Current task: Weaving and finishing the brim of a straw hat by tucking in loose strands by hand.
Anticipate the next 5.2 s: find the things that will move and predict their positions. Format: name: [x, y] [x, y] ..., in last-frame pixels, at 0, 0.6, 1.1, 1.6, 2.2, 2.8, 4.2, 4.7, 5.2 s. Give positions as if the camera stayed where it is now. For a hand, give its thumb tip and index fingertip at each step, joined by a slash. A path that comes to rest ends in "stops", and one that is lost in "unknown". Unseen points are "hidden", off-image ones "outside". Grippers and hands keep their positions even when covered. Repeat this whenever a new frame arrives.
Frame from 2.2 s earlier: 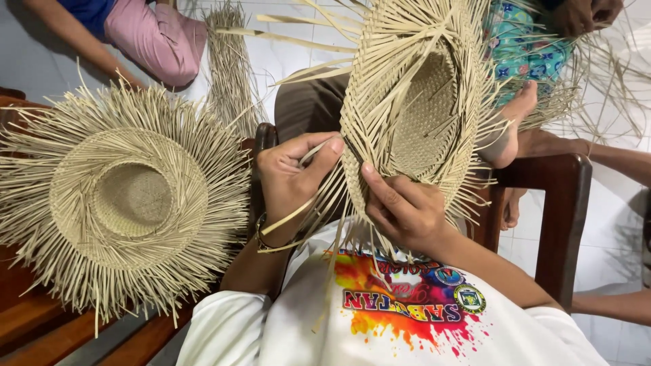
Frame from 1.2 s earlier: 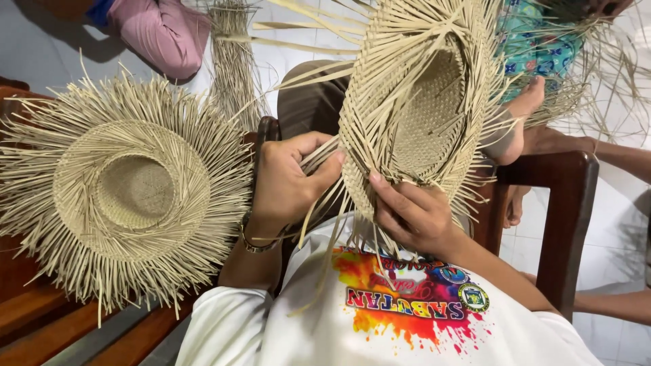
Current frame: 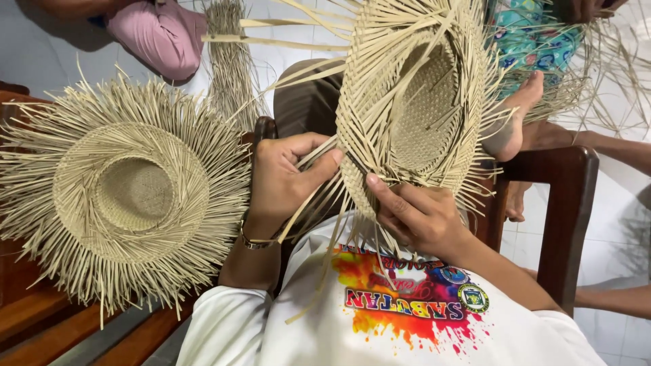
thin dark metal weaving tool: [362, 170] [360, 165] [357, 163] [359, 160] [355, 158] [351, 158] [347, 163] [347, 161] [369, 173]
left hand: [343, 148]/[348, 151] [337, 148]/[345, 149] [335, 148]/[344, 148] [339, 143]/[348, 142] [335, 149]/[346, 155] [294, 175]/[323, 179] [333, 140]/[325, 135] [338, 162]/[332, 155] [340, 151]/[346, 154]
right hand: [388, 197]/[368, 181] [383, 194]/[368, 176] [379, 196]/[363, 169] [378, 191]/[362, 170] [378, 185]/[358, 167] [371, 188]/[357, 169] [369, 192]/[349, 172] [371, 185]/[351, 167] [384, 195]/[369, 172]

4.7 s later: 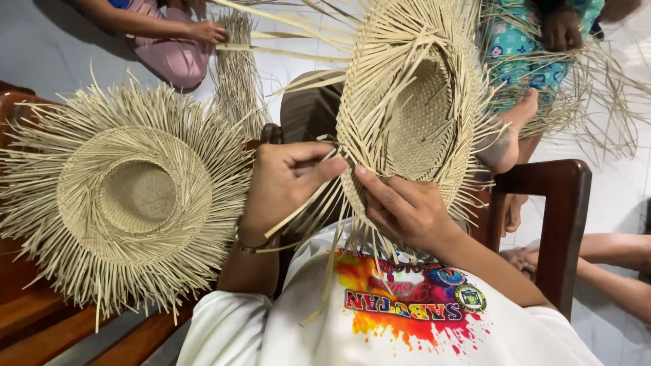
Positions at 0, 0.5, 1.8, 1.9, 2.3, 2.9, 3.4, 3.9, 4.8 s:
thin dark metal weaving tool: [353, 164] [374, 175] [384, 199] [382, 196] [391, 182] [396, 184] [366, 169] [362, 163] [361, 165]
left hand: [344, 163]/[339, 157] [347, 153]/[352, 157] [340, 148]/[341, 141] [340, 148]/[341, 141] [329, 149]/[335, 141] [329, 155]/[334, 139] [328, 156]/[334, 139] [333, 151]/[340, 137] [333, 151]/[339, 140]
right hand: [375, 187]/[357, 168] [387, 197]/[373, 174] [400, 223]/[384, 196] [399, 219]/[384, 196] [398, 209]/[391, 181] [413, 207]/[400, 191] [400, 195]/[373, 176] [389, 193]/[369, 175] [380, 195]/[364, 177]

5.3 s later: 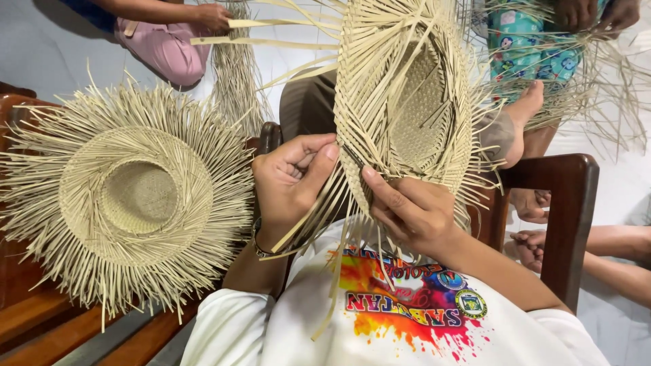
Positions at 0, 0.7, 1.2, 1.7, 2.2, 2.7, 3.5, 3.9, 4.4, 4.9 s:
woven straw hat with partly finished brim: [404, 102] [406, 101] [407, 103] [407, 103] [404, 104] [408, 101] [418, 98] stops
thin dark metal weaving tool: [359, 164] [360, 164] [361, 166] [363, 168] [360, 166] [457, 67] [452, 69] [439, 77] [445, 76] [453, 68]
left hand: [332, 150]/[339, 138] [332, 150]/[339, 141] [333, 150]/[340, 141] [334, 146]/[343, 137] [331, 149]/[341, 140] [335, 152]/[339, 141] [339, 155]/[349, 148] stops
right hand: [375, 195]/[363, 175] [375, 198]/[366, 177] [377, 199]/[368, 178] [378, 199]/[369, 178] [373, 196]/[361, 176] [431, 84]/[436, 108] [383, 123]/[387, 124] [377, 125]/[376, 130] [382, 108]/[393, 130] [382, 103]/[395, 113]

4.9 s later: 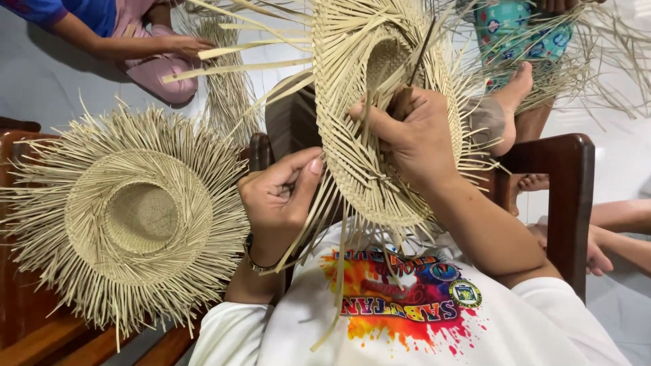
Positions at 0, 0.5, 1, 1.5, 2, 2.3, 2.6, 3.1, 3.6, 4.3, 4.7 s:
woven straw hat with partly finished brim: [389, 100] [384, 101] [377, 100] [381, 99] [379, 99] [378, 97] [379, 98] [381, 98] [381, 98] [381, 97] [375, 98]
thin dark metal weaving tool: [417, 65] [411, 68] [458, 47] [352, 167] [350, 167] [350, 166] [348, 167] [347, 167] [348, 166] [343, 162] [335, 164]
left hand: [311, 166]/[324, 156] [329, 176]/[332, 171] [319, 165]/[326, 163] [321, 169]/[329, 166] [319, 166]/[327, 166] [322, 167]/[330, 166] [322, 167]/[330, 170] [322, 165]/[330, 167] [324, 160]/[335, 160] [317, 160]/[331, 166] [299, 156]/[316, 161]
right hand: [351, 107]/[367, 115] [347, 112]/[364, 122] [441, 73]/[459, 20] [399, 187]/[359, 169] [401, 188]/[357, 170] [388, 184]/[357, 170] [383, 184]/[356, 170] [388, 188]/[351, 174] [390, 187]/[352, 170] [378, 186]/[347, 166] [371, 187]/[341, 167]

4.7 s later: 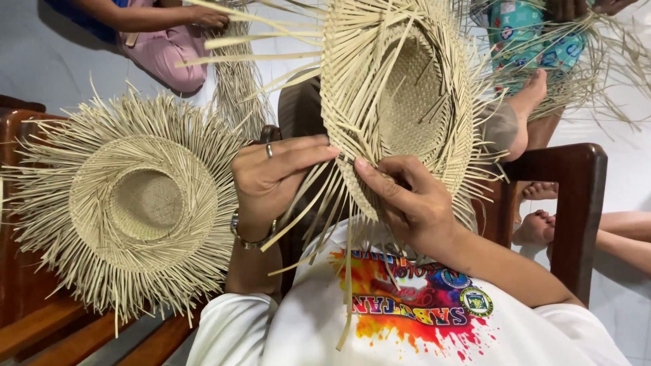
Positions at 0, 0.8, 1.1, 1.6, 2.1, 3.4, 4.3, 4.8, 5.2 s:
thin dark metal weaving tool: [352, 161] [343, 160] [341, 160] [345, 157] [346, 158] [366, 167] [369, 161] [383, 178] [380, 180]
left hand: [319, 149]/[336, 155] [318, 158]/[318, 158] [289, 185]/[287, 185] [321, 151]/[322, 149] [325, 147]/[321, 140] [339, 160]/[342, 152] [338, 156]/[341, 148] [323, 150]/[330, 140] [333, 153]/[326, 131]
right hand: [385, 186]/[359, 163] [373, 181]/[345, 162] [374, 180]/[343, 161] [376, 179]/[349, 160] [380, 181]/[350, 160] [397, 186]/[375, 168] [410, 187]/[377, 169] [406, 202]/[386, 183] [398, 205]/[379, 188]

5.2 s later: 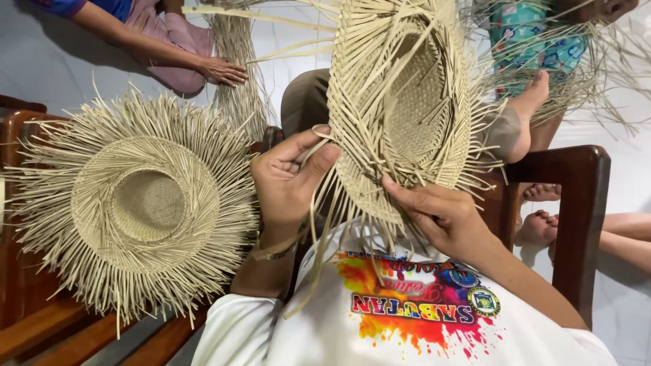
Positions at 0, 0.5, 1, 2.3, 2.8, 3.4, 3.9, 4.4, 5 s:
thin dark metal weaving tool: [382, 179] [385, 183] [390, 189] [363, 164] [361, 163] [356, 157] [351, 152] [353, 154] [389, 173]
left hand: [336, 151]/[329, 129] [323, 142]/[321, 127] [316, 145]/[317, 133] [327, 166]/[329, 141] [329, 163]/[330, 141] [333, 165]/[334, 142] [333, 161]/[332, 139] [336, 155]/[333, 140] [337, 155]/[329, 139]
right hand: [401, 203]/[381, 186] [405, 203]/[386, 186] [410, 207]/[393, 195] [406, 188]/[368, 171] [401, 187]/[366, 172] [393, 186]/[364, 165] [389, 186]/[356, 160] [386, 187]/[359, 161] [386, 188]/[380, 151]

